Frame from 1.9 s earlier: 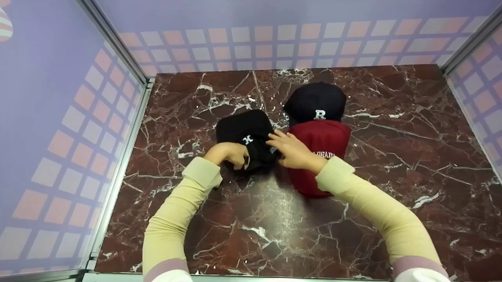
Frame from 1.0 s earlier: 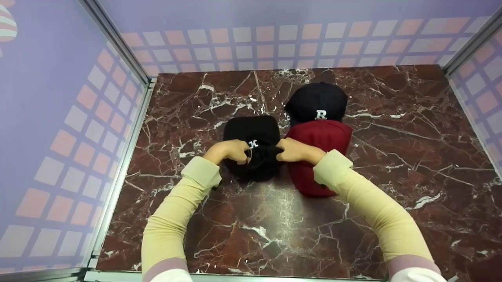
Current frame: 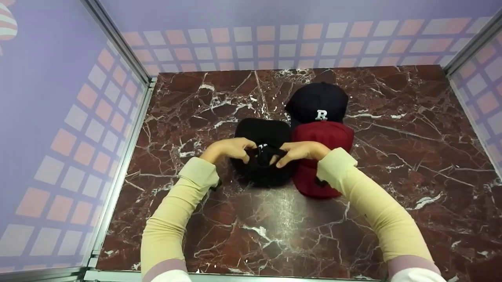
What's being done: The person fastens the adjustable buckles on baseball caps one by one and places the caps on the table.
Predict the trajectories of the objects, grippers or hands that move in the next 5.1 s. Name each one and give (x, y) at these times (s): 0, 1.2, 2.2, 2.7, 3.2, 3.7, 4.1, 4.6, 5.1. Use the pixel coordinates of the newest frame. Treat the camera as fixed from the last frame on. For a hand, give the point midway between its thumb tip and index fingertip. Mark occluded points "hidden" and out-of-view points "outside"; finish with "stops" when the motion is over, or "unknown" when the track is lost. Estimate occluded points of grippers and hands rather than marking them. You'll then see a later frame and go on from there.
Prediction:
left hand: (248, 155) (259, 151) (258, 152) (256, 156) stops
right hand: (273, 164) (270, 144) (269, 133) (270, 141) (267, 146) (268, 150) (268, 153) stops

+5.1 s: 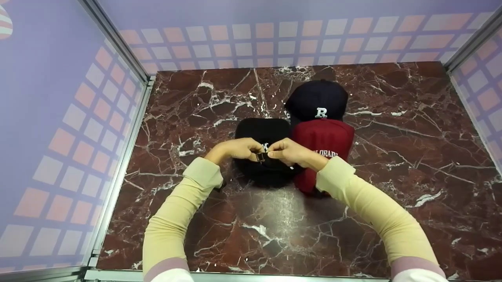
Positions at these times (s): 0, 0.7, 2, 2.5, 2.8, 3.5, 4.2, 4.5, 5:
right hand: (266, 154) (266, 154) (276, 155) (271, 156) stops

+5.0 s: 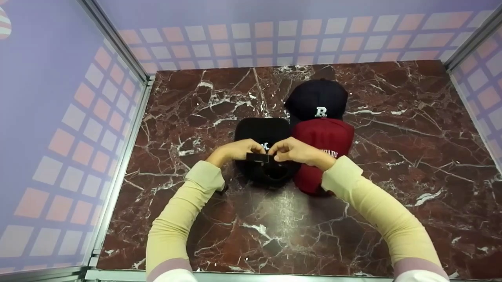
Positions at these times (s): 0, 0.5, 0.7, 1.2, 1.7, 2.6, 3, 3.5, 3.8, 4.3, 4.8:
right hand: (270, 155) (267, 147) (262, 146) (258, 153) (259, 162) (261, 163) (269, 157) stops

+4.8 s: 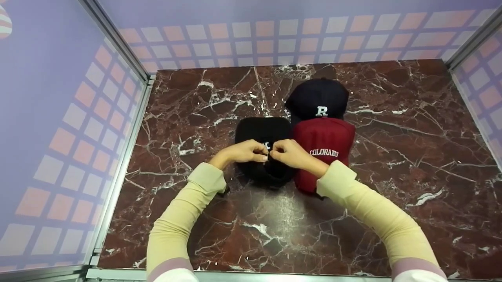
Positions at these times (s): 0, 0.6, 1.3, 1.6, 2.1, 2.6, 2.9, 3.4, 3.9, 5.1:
left hand: (264, 157) (265, 157) (264, 156) (265, 156) (265, 151) (264, 146) (266, 147) (262, 150) (258, 150) (249, 145)

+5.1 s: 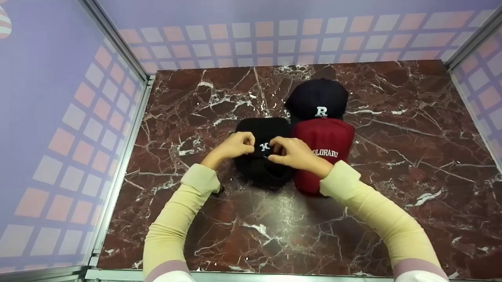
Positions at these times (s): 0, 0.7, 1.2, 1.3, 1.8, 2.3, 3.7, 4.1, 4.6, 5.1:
left hand: (248, 145) (250, 146) (250, 145) (250, 145) (249, 144) (247, 145) (266, 156) (257, 150) (238, 150) (235, 159)
right hand: (268, 149) (264, 152) (266, 151) (266, 151) (267, 150) (268, 151) (276, 153) (282, 154) (296, 142) (295, 154)

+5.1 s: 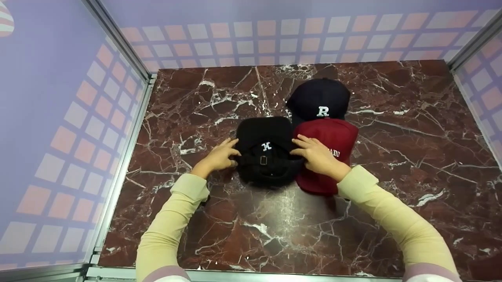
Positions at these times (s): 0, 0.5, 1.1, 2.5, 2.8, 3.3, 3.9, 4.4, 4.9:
black baseball cap with white logo: (268, 152) (265, 153) (265, 140) (263, 151) (263, 155) (263, 161) (266, 163) stops
left hand: (236, 158) (231, 150) (230, 129) (237, 122) (241, 130) (246, 134) (245, 134) (241, 141) (240, 138)
right hand: (296, 154) (290, 149) (297, 131) (288, 124) (277, 133) (279, 146) (283, 143) (282, 141) (287, 137)

